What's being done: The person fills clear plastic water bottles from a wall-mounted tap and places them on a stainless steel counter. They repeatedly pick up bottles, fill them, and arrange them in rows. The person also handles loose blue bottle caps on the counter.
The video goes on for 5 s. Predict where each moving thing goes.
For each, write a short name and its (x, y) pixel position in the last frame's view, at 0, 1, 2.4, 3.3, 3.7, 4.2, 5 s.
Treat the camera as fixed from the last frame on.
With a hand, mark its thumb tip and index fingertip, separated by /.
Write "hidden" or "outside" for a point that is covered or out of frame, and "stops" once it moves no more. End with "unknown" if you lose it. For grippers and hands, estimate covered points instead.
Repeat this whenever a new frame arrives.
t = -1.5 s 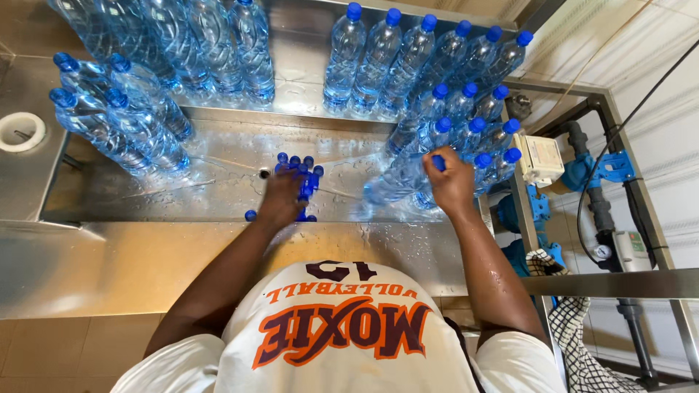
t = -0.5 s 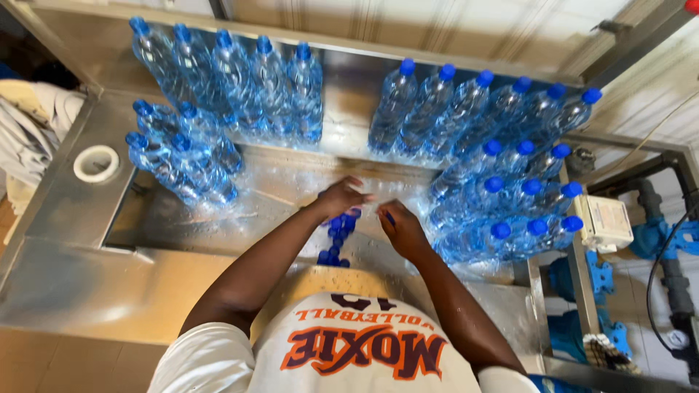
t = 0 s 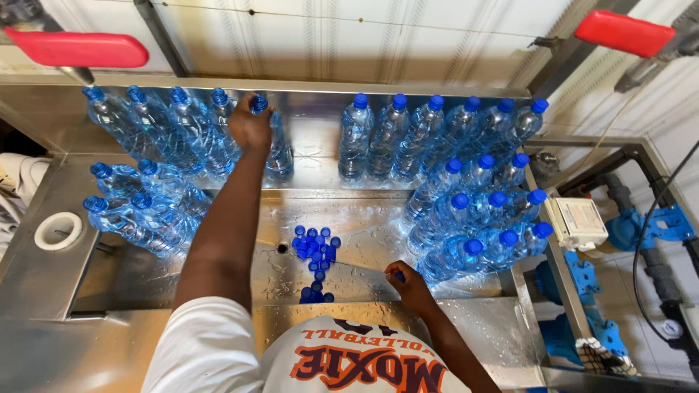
clear plastic water bottle: (273, 142) (264, 273) (288, 267) (272, 271) (277, 269) (265, 264) (167, 146)
red tap lever: (81, 49) hidden hidden hidden hidden hidden (83, 16)
blue bottle cap: (399, 276) (242, 218) hidden hidden hidden hidden hidden
left hand: (282, 101)/(258, 85) (274, 261)/(271, 223) (268, 232)/(275, 225) (302, 287)/(257, 233) (297, 271)/(263, 238) (291, 267)/(262, 240) (203, 149)/(134, 124)
right hand: (385, 278)/(382, 274) (226, 223)/(219, 208) (232, 242)/(227, 234) (219, 258)/(219, 254) (224, 257)/(229, 256) (194, 231)/(185, 235) outside/(152, 33)

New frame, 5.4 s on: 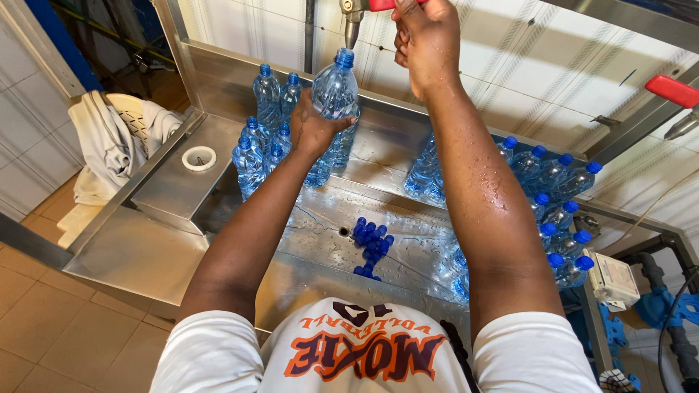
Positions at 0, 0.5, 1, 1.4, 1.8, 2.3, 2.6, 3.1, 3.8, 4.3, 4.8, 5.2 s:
clear plastic water bottle: (331, 109) (325, 133) (340, 209) (349, 224) (360, 221) (363, 223) (363, 225) (370, 228) (345, 234) (440, 200) (464, 211) (464, 204)
clear plastic water bottle: (345, 144) (345, 144) (345, 144) (345, 144) (345, 144) (345, 144) (345, 144) (345, 144) (345, 144) (345, 144) (358, 131) (356, 130)
red tap lever: (391, 3) (398, 30) (398, 30) hidden hidden hidden hidden hidden hidden hidden hidden hidden
blue bottle cap: hidden hidden hidden hidden hidden (376, 211) (377, 212) hidden hidden (463, 184) (476, 186) (487, 188)
left hand: (363, 115)/(319, 84) (353, 141)/(308, 112) (364, 222)/(342, 197) (369, 241)/(349, 215) (377, 240)/(359, 213) (377, 244)/(365, 215) (374, 247)/(366, 218) (380, 253)/(375, 221) (371, 247)/(365, 226) (381, 153)/(350, 116) (370, 96)/(364, 89) (353, 84)/(359, 95)
right hand: outside/(401, 21) (371, 77)/(372, 96) (335, 184)/(336, 186) (348, 207)/(350, 206) (363, 206)/(373, 196) (383, 229)/(378, 214) (379, 224)/(377, 215) (378, 223)/(380, 222) (370, 222)/(385, 251) (450, 188)/(453, 186) (467, 202)/(492, 185) (382, 244)/(379, 233)

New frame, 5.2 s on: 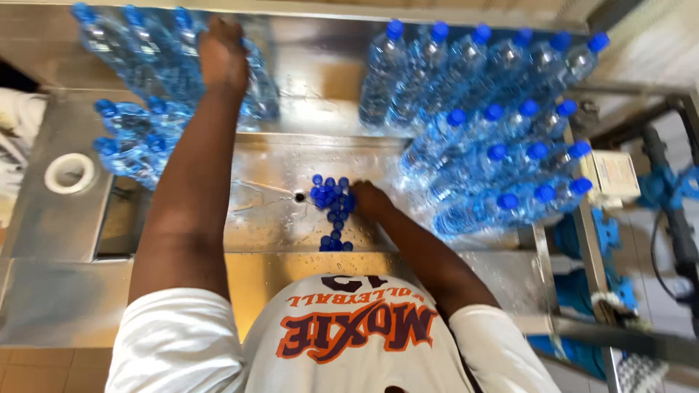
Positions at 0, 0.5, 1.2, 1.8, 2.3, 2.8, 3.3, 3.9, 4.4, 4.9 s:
clear plastic water bottle: (256, 82) (280, 191) (296, 220) (312, 188) (324, 213) (353, 207) (423, 188) (428, 177) stops
clear plastic water bottle: (158, 156) (158, 156) (158, 156) (158, 156) (158, 156) (158, 156) (158, 156) (176, 162) (268, 209) (285, 221)
blue bottle cap: hidden (326, 152) (355, 175) (381, 195) (389, 224) (433, 176) (453, 163) (454, 154) stops
left hand: (224, 7)/(243, 21) (274, 161)/(284, 148) (288, 207)/(253, 176) (260, 186)/(249, 170) (293, 219)/(281, 193) (325, 247)/(313, 221) (203, 145)/(129, 151) (205, 154)/(140, 147) (297, 209)/(262, 181) (311, 231)/(268, 177)
right hand: (345, 203)/(340, 188) (308, 158)/(315, 149) (284, 204)/(279, 193) (379, 169)/(377, 157) (391, 189)/(394, 214) (427, 168)/(421, 166) (443, 164)/(446, 155) (360, 187)/(353, 178) (323, 169)/(322, 172) (286, 196)/(284, 188)

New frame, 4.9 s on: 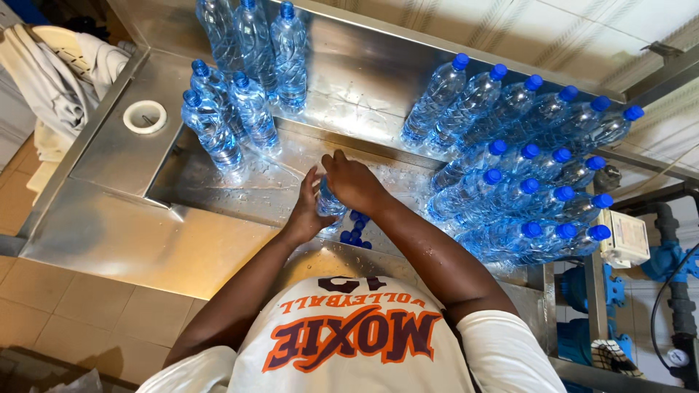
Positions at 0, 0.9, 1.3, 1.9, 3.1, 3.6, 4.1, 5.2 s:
clear plastic water bottle: (329, 203) (359, 214) (398, 235) (456, 231) (467, 233) stops
clear plastic water bottle: (256, 112) (256, 112) (256, 112) (256, 112) (319, 199) (324, 192) (323, 201) (322, 203)
blue bottle cap: hidden (423, 213) (458, 225) (485, 215) (493, 213) stops
blue bottle cap: hidden hidden hidden hidden (371, 179) (331, 152) hidden hidden
left hand: (342, 222)/(316, 165) (311, 188)/(310, 187) (359, 263)/(372, 255) (277, 103)/(247, 68) (329, 187)/(317, 150) (349, 203)/(316, 165) (349, 222)/(330, 170) (353, 223)/(339, 181)
right hand: (328, 185)/(327, 178) (433, 203)/(420, 209) (454, 211)/(450, 213) (470, 215)/(484, 218) (354, 187)/(360, 182) (315, 157)/(318, 156) (292, 174)/(293, 170) (316, 185)/(319, 176)

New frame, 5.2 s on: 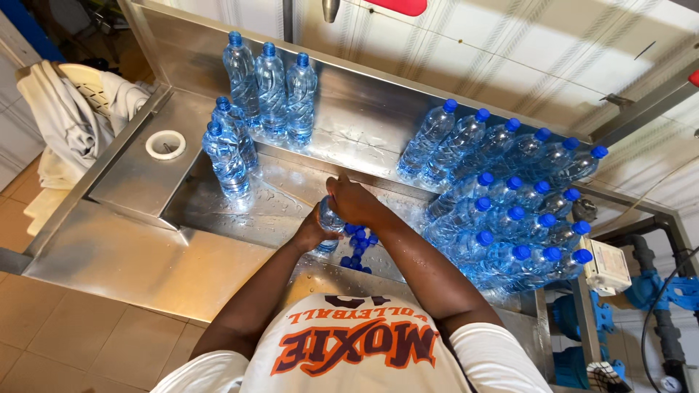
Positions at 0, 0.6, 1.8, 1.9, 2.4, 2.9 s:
clear plastic water bottle: (329, 224) (372, 236) (468, 250) (453, 245) (430, 205) (440, 196)
blue bottle cap: hidden hidden (500, 198) (494, 191) (427, 173) hidden
left hand: (357, 244)/(344, 205) (318, 209)/(328, 215) (413, 292)/(434, 324) (400, 276)/(417, 305) (352, 261)/(364, 238) (252, 194)/(194, 186)
right hand: (324, 207)/(327, 199) (434, 234)/(422, 217) (488, 184)/(491, 202) (478, 176)/(483, 194) (416, 184)/(424, 170) (444, 175)/(452, 163)

